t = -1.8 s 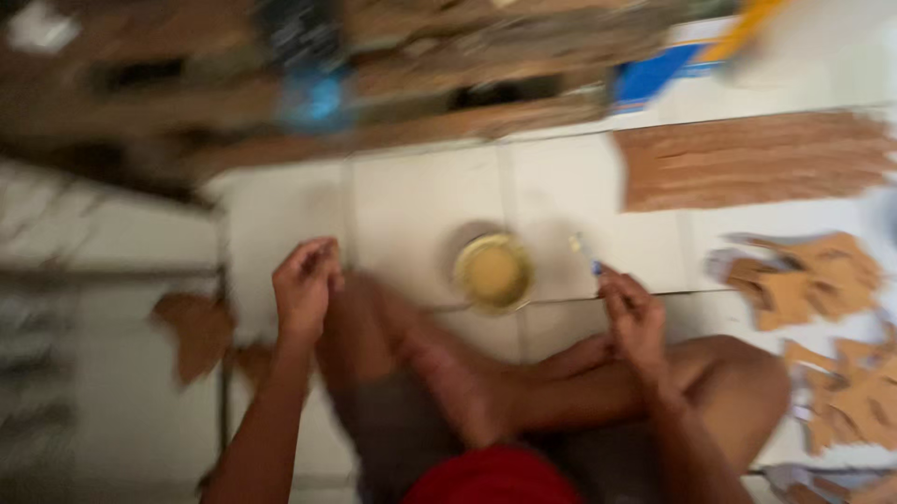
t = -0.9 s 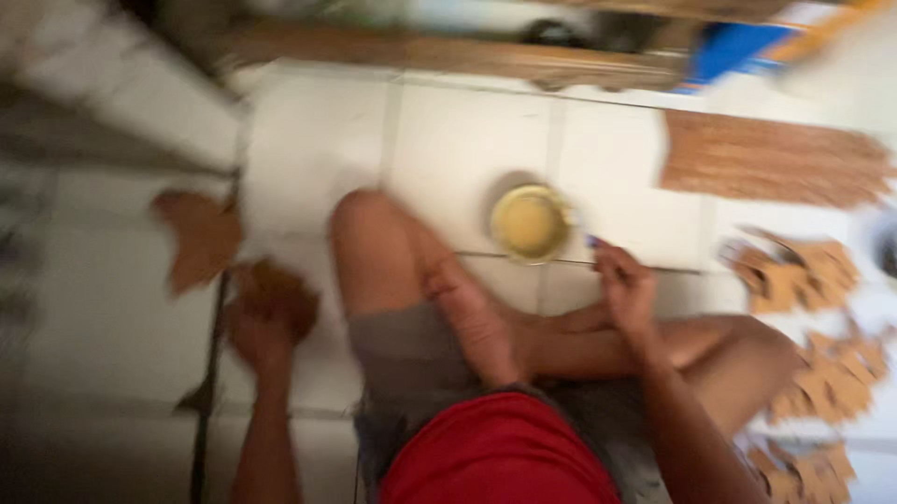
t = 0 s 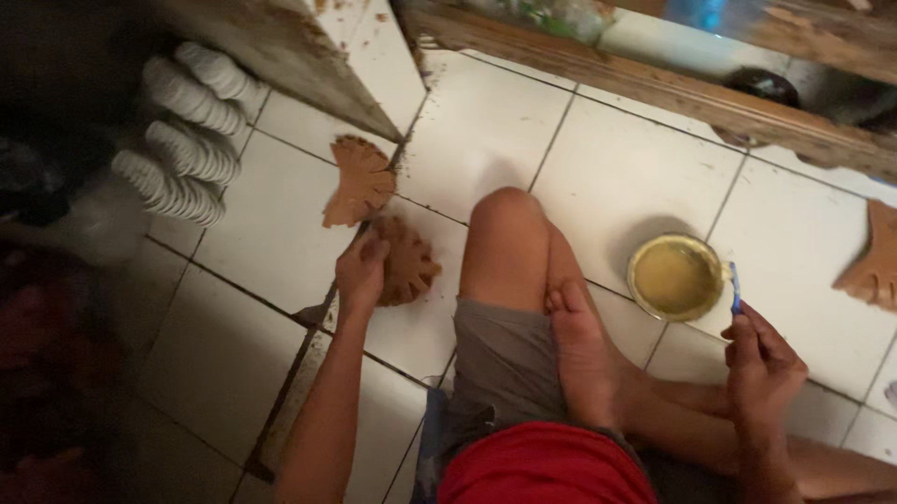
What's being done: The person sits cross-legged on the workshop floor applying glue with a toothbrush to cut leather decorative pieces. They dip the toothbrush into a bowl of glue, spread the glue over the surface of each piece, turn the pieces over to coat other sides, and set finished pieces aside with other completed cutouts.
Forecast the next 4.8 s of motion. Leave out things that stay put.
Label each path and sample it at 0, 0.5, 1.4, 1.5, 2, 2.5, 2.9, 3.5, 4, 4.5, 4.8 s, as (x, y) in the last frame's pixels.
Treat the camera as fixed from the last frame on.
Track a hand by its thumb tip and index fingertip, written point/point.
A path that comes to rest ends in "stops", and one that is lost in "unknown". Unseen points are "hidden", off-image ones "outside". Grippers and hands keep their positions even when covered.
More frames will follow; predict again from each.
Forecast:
blue toothbrush: (736, 304) (700, 293) outside (896, 439) (871, 437) outside outside outside outside (706, 302) (757, 343)
tan seven-strap leather cutout: (399, 259) (346, 178) (614, 326) (672, 384) (700, 413) (732, 409) (739, 414) (725, 379) (727, 392) (683, 328) (669, 309)
left hand: (384, 240)/(374, 229) (355, 164)/(342, 171) (633, 309)/(644, 294) (708, 362)/(723, 330) (767, 403)/(798, 364) (788, 412)/(812, 371) (810, 414)/(836, 386) (792, 405)/(811, 380) (798, 411)/(826, 390) (727, 354)/(738, 327) (718, 334)/(725, 317)
right hand: (741, 322)/(740, 306) (701, 308)/(705, 301) outside outside (880, 455)/outside outside outside outside outside (703, 322)/(701, 310) (772, 364)/(771, 348)

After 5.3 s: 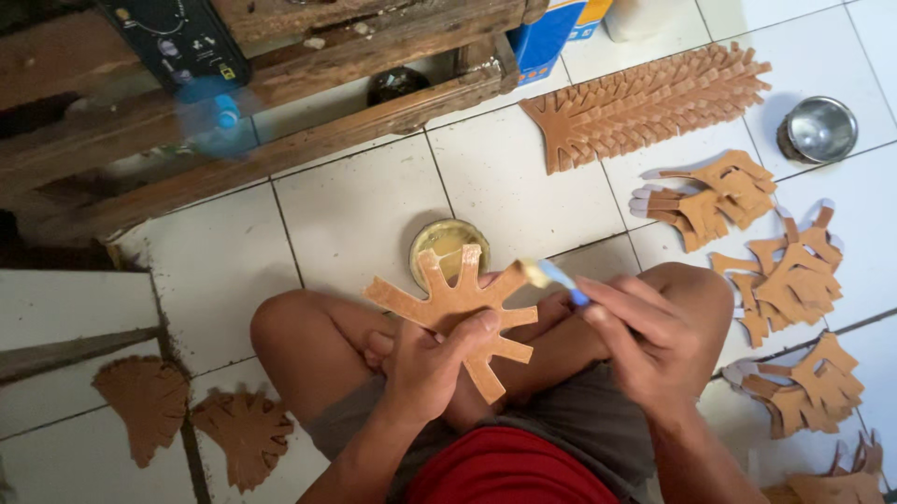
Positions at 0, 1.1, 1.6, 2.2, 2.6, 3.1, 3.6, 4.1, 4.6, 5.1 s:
blue toothbrush: (576, 294) (586, 307) (597, 315) (589, 310) (589, 270) (633, 265) (583, 309) (593, 262) (636, 243) (679, 244)
tan seven-strap leather cutout: (460, 308) (459, 307) (458, 305) (457, 286) (459, 288) (416, 269) (428, 269) (444, 255) (515, 243) (571, 270)
left hand: (487, 319)/(487, 281) (496, 311)/(484, 261) (495, 311)/(484, 264) (498, 288)/(464, 228) (499, 292)/(466, 236) (470, 279)/(480, 264) (492, 281)/(491, 260) (505, 271)/(506, 250) (551, 268)/(550, 249) (586, 275)/(587, 268)
right hand: (592, 309)/(587, 283) (602, 321)/(600, 292) (608, 320)/(607, 291) (605, 325)/(603, 296) (610, 301)/(608, 274) (638, 293)/(622, 263) (594, 313)/(590, 285) (607, 281)/(602, 261) (656, 266)/(651, 246) (697, 253)/(698, 225)

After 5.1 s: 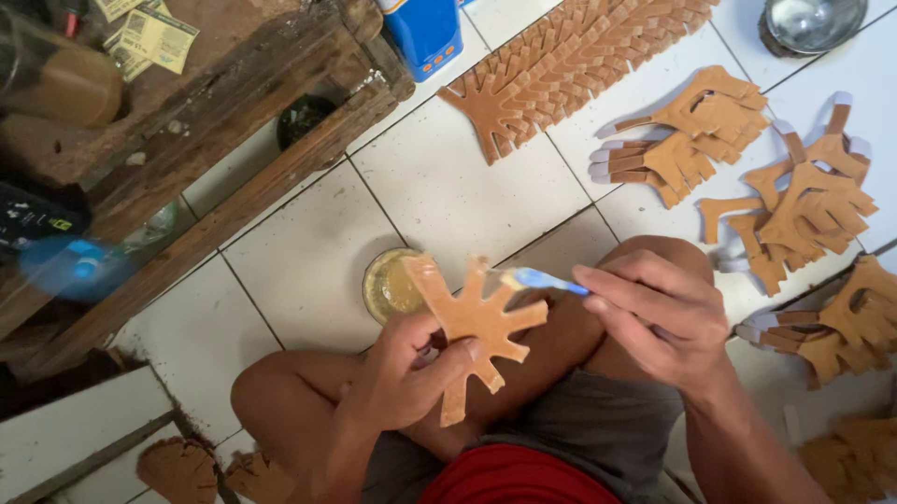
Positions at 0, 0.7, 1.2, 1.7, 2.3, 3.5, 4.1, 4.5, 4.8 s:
blue toothbrush: (572, 287) (651, 163) (645, 141) (644, 141) (641, 143) (353, 370) (571, 325) (494, 342) (466, 376)
tan seven-strap leather cutout: (474, 326) (450, 190) (472, 111) stops
tan seven-strap leather cutout: hidden hidden hidden hidden hidden (238, 501) (213, 471) (331, 362) (388, 448)
left hand: (475, 346)/(483, 329) (434, 188)/(435, 187) (455, 108)/(451, 119) (456, 107)/(453, 121) (449, 121)/(450, 128) outside (196, 484)/(194, 481) (291, 362)/(306, 347) (367, 428)/(369, 390)
right hand: (596, 291)/(587, 262) (658, 178)/(656, 161) (649, 153)/(651, 138) (648, 152)/(647, 140) (648, 155)/(646, 143) (310, 424)/(315, 424) (533, 314)/(516, 295) (513, 361)/(496, 336) (489, 399)/(475, 367)

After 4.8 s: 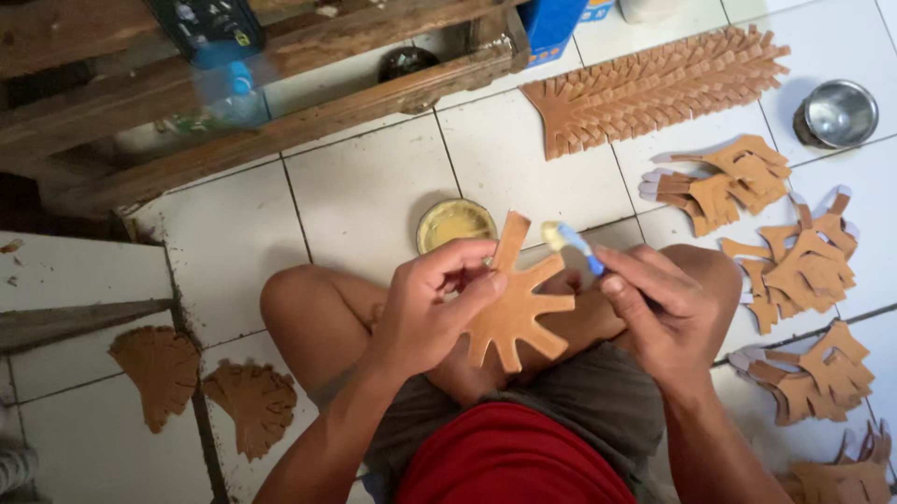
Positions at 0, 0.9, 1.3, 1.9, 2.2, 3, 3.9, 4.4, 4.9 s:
blue toothbrush: (593, 262) (592, 236) (593, 275) (634, 221) (603, 269) (621, 252) (591, 240) (597, 269) (605, 237)
tan seven-strap leather cutout: (507, 307) (502, 341) (507, 295) (490, 279) (495, 289) (481, 278) (486, 283) (470, 261) (469, 262)
left hand: (497, 281)/(500, 253) (495, 314)/(505, 270) (508, 296)/(516, 260) (494, 286)/(500, 251) (509, 283)/(512, 254) (502, 277)/(508, 247) (508, 275)/(511, 237) (501, 255)/(489, 212) (497, 262)/(483, 213)
right hand: (611, 285)/(607, 253) (617, 265)/(608, 240) (608, 287)/(605, 255) (639, 242)/(639, 214) (618, 280)/(614, 250) (635, 268)/(632, 241) (615, 265)/(609, 237) (610, 282)/(607, 253) (616, 259)/(605, 240)

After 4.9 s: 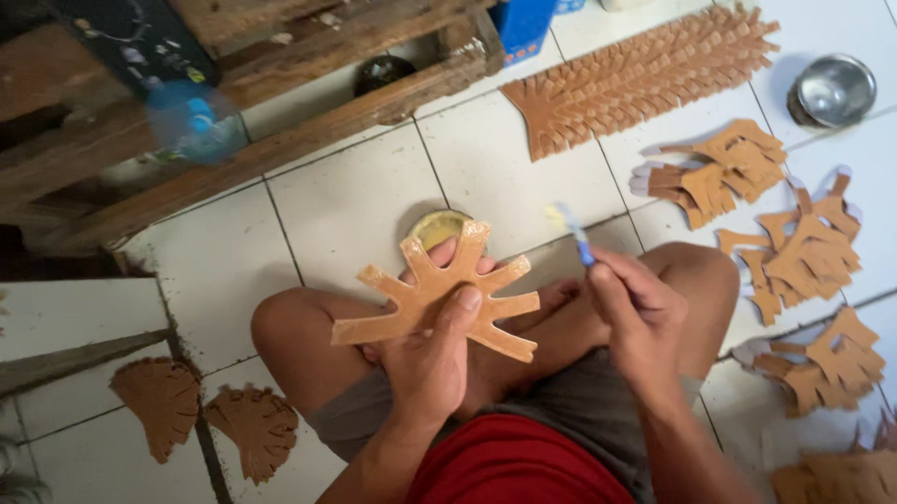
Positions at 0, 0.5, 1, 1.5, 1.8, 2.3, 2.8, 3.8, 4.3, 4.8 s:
blue toothbrush: (584, 253) (556, 291) (567, 250) (550, 283) (556, 286) (621, 226) (696, 188) (676, 175) (677, 175) (674, 165)
tan seven-strap leather cutout: (440, 295) (415, 278) (416, 280) (411, 265) (406, 261) (440, 233) (503, 146) (526, 118) stops
left hand: (468, 296)/(452, 243) (461, 282)/(461, 261) (461, 280)/(453, 246) (456, 271)/(448, 235) (456, 270)/(458, 244) (474, 243)/(476, 230) (504, 152)/(502, 157) (523, 115)/(519, 123) (522, 111)/(517, 122) (472, 129)/(471, 135)
right hand: (597, 276)/(585, 255) (572, 306)/(561, 275) (584, 274)/(582, 251) (567, 302)/(559, 277) (576, 304)/(568, 279) (635, 247)/(627, 235) (701, 204)/(695, 195) (680, 184)/(674, 180) (680, 184)/(675, 181) (680, 174)/(674, 168)

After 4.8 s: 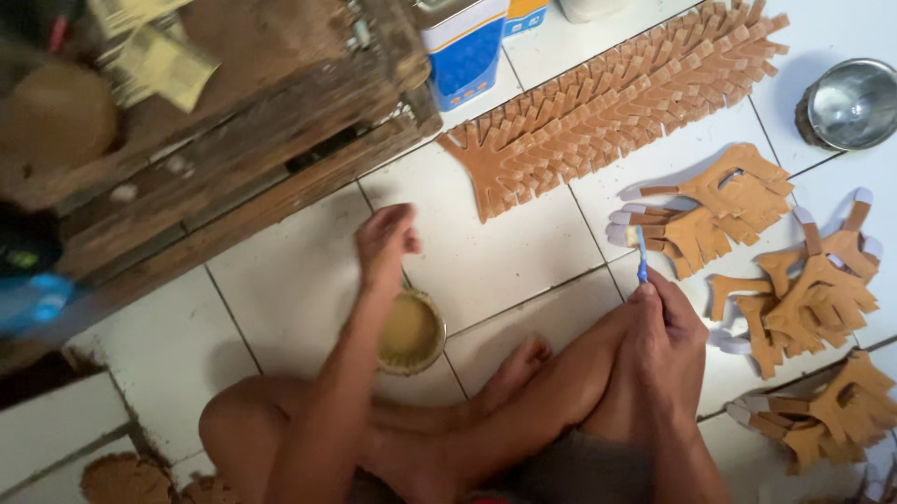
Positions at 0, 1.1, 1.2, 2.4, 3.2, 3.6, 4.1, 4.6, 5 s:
blue toothbrush: (642, 272) (391, 349) (395, 344) (552, 492) outside outside (473, 487) outside (489, 458)
left hand: (410, 210)/(412, 212) outside outside outside outside outside outside outside outside
right hand: (647, 289)/(643, 270) (402, 358)/(399, 343) (406, 355)/(401, 339) outside/(564, 489) outside outside outside/(492, 482) outside/(499, 496) (523, 490)/(514, 472)

